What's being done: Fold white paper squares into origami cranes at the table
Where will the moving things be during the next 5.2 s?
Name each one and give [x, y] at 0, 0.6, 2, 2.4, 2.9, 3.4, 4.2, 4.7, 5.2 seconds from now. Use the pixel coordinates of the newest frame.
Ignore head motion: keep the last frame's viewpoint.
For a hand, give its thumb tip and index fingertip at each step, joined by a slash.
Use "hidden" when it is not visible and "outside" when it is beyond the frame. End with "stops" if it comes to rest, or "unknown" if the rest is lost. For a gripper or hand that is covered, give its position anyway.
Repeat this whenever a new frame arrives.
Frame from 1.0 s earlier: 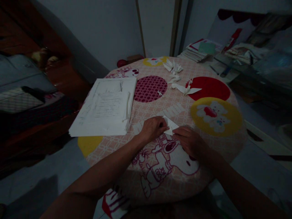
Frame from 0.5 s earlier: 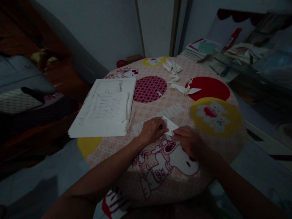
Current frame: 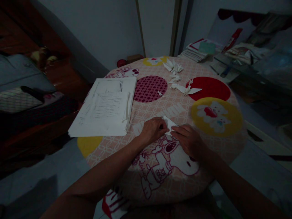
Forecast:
left hand: [167, 130]/[165, 129] [162, 124]/[162, 128] [158, 131]/[159, 126] [152, 128]/[159, 126] [162, 137]/[166, 136] [169, 138]/[169, 133] [170, 139]/[169, 136] [165, 134]/[166, 134] [170, 142]/[170, 136]
right hand: [178, 137]/[170, 134] [176, 138]/[169, 135] [173, 138]/[166, 135] [174, 137]/[169, 137] [176, 137]/[173, 140] [172, 120]/[167, 112] [177, 122]/[179, 125] [176, 130]/[182, 132] unknown

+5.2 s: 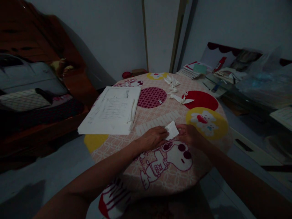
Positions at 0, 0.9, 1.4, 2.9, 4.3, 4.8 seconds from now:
left hand: [167, 142]/[168, 137] [163, 136]/[167, 136] [167, 132]/[166, 135] [166, 134]/[165, 135] [167, 135]/[165, 136] [165, 134]/[164, 135]

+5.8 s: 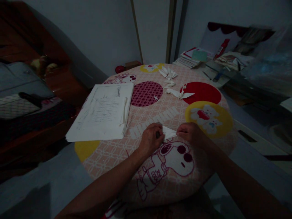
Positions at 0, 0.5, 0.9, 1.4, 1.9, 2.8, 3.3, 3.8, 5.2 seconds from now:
left hand: [162, 135]/[162, 136] [162, 136]/[165, 129] [162, 136]/[166, 132] [162, 136]/[165, 132] [162, 137]/[165, 132] [162, 136]/[165, 132] [162, 136]/[165, 132] [162, 136]/[164, 132] [162, 136]/[165, 129]
right hand: [178, 134]/[179, 136] [177, 134]/[179, 136] [176, 133]/[179, 136] [176, 134]/[179, 137] [171, 135]/[173, 137] [170, 134]/[171, 137] [170, 134]/[171, 137] [176, 135]/[177, 137] [168, 131]/[170, 130]

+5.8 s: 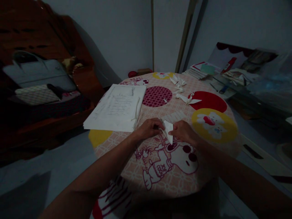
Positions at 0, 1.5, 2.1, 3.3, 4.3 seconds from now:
left hand: [161, 132]/[164, 130] [165, 131]/[164, 130] [163, 128]/[163, 129] [162, 124]/[162, 126] [165, 129]/[163, 130]
right hand: [169, 133]/[174, 134] [176, 145]/[168, 142] [175, 146]/[169, 142] [172, 146]/[168, 143] [176, 146]/[171, 145]

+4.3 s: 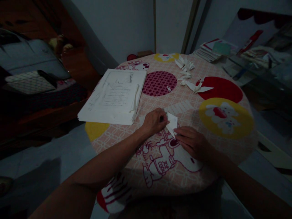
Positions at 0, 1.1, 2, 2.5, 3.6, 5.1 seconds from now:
left hand: [167, 121]/[166, 122] [167, 121]/[165, 121] [167, 121]/[165, 121] [168, 121]/[165, 121] [166, 122]/[168, 118] [168, 136]/[173, 129]
right hand: [180, 141]/[174, 139] [180, 144]/[173, 141] [178, 144]/[175, 146] [178, 145]/[172, 146] [175, 139]/[167, 135] [177, 122]/[171, 119]

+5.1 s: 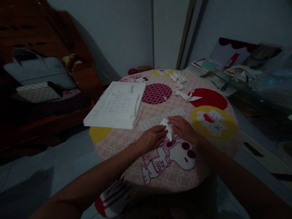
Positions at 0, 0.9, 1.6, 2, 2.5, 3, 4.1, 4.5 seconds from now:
left hand: [165, 138]/[169, 132] [165, 139]/[171, 134] [165, 141]/[174, 137] [165, 141]/[173, 137] [164, 140]/[174, 134] [164, 140]/[171, 136] stops

